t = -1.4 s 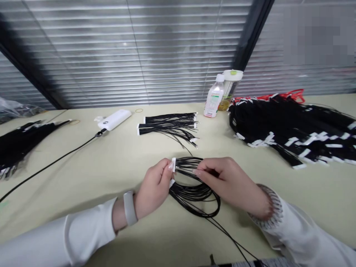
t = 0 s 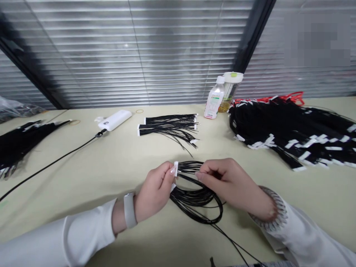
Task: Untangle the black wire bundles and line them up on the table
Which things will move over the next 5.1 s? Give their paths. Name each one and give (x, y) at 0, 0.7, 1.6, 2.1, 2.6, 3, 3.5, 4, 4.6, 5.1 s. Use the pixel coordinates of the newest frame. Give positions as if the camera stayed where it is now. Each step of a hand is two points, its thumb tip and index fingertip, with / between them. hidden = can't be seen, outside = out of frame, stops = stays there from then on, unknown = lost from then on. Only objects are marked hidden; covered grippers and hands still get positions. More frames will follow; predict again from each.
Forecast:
black wire harness with white connectors: (196, 195) (195, 196) (196, 200) (194, 203) (192, 208) (185, 206) (190, 205) (191, 204) (187, 192) (183, 183)
left hand: (175, 167)/(173, 183) (175, 167)/(172, 182) (177, 169)/(173, 184) (176, 167)/(173, 182) (175, 174)/(176, 185) (171, 169)/(172, 182) (172, 176)/(169, 191) (173, 176)/(169, 191) (168, 166)/(166, 178) (161, 161)/(162, 173)
right hand: (197, 175)/(203, 186) (196, 176)/(202, 187) (190, 173)/(192, 185) (185, 173)/(188, 183) (183, 175)/(184, 184) (176, 169)/(176, 176) (181, 178)/(185, 190) (182, 178)/(185, 190) (190, 177)/(199, 166) (190, 198)/(207, 212)

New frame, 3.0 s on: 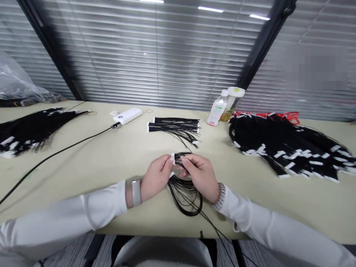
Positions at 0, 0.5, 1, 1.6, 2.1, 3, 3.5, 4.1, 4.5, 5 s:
black wire harness with white connectors: (185, 187) (189, 186) (189, 186) (187, 177) (184, 170) (184, 163) (188, 180) (188, 183) (188, 183) (189, 187)
left hand: (176, 158)/(176, 169) (177, 163)/(173, 175) (177, 164)/(173, 175) (174, 155)/(171, 166) (168, 151)/(168, 161) (166, 147)/(168, 157) (176, 156)/(172, 168) (176, 157)/(172, 171) (176, 158)/(171, 171) (178, 161)/(173, 173)
right hand: (181, 158)/(180, 165) (184, 165)/(186, 176) (184, 166)/(185, 176) (191, 166)/(199, 158) (189, 182)/(201, 193) (223, 143)/(217, 138) (194, 162)/(196, 168) (193, 166)/(192, 173) (192, 168)/(191, 174) (190, 168)/(189, 174)

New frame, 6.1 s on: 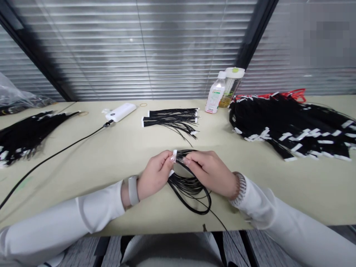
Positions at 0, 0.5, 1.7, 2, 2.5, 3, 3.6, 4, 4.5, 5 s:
black wire harness with white connectors: (189, 185) (189, 186) (184, 168) (183, 167) (184, 162) (188, 177) (189, 180) stops
left hand: (176, 156)/(173, 168) (177, 158)/(172, 170) (167, 146)/(168, 157) (167, 145)/(167, 156) (165, 144)/(167, 154) (171, 154)/(170, 167) (172, 157)/(171, 169) stops
right hand: (186, 160)/(189, 171) (185, 163)/(183, 170) (191, 177)/(199, 180) (194, 179)/(200, 185) (218, 146)/(215, 147) (194, 157)/(194, 157) (190, 160)/(198, 169) stops

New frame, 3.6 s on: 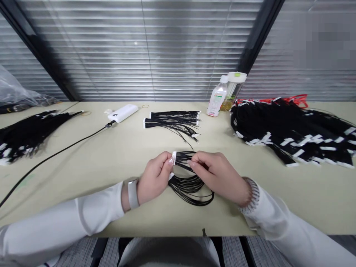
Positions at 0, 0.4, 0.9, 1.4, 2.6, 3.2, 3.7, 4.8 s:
black wire harness with white connectors: (190, 182) (189, 182) (189, 182) (190, 184) (189, 184) (189, 181) (190, 185) (178, 149)
left hand: (173, 159)/(171, 171) (174, 158)/(172, 171) (174, 159)/(172, 171) (174, 158)/(172, 171) (176, 159)/(172, 171) (173, 158)/(172, 169) (175, 161)/(173, 172) (154, 139)/(150, 147)
right hand: (191, 162)/(199, 172) (190, 161)/(199, 171) (191, 162)/(201, 173) (191, 163)/(199, 174) (188, 162)/(194, 173) (190, 162)/(195, 173) (187, 163)/(193, 175) (208, 140)/(209, 143)

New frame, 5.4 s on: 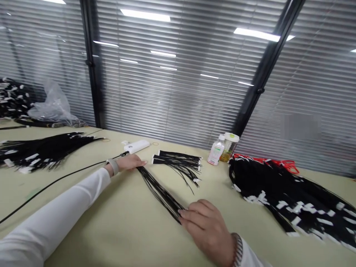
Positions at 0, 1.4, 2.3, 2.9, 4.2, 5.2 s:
black wire harness with white connectors: (160, 193) (346, 209) hidden hidden hidden hidden
black wire harness with loose ends: (177, 164) (177, 164) (177, 164) (176, 165) (196, 142) (188, 150)
left hand: (149, 163)/(136, 166) (148, 172)/(145, 176) (151, 169)/(149, 172) (156, 162)/(152, 163) (175, 117)/(173, 118) (175, 135)/(174, 135)
right hand: (181, 221)/(180, 225) (321, 190)/(330, 190) (289, 179)/(300, 172) (197, 184)/(196, 173) (212, 171)/(212, 165) (212, 180)/(212, 177)

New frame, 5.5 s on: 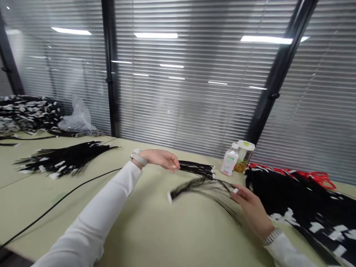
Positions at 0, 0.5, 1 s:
black wire harness with loose ends: (200, 185) (193, 194) (194, 194)
left hand: (175, 167)/(175, 163) (107, 152)/(103, 148) (109, 156)/(106, 153)
right hand: (230, 194)/(230, 187) (219, 205)/(214, 198) (218, 206)/(214, 200)

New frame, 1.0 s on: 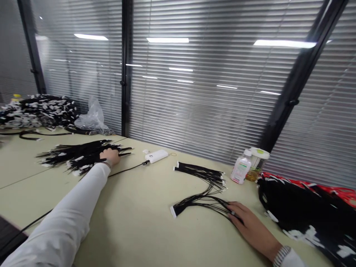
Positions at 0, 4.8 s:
left hand: (119, 155)/(117, 152) (200, 145)/(198, 145)
right hand: (229, 215)/(224, 209) (227, 224)/(221, 217)

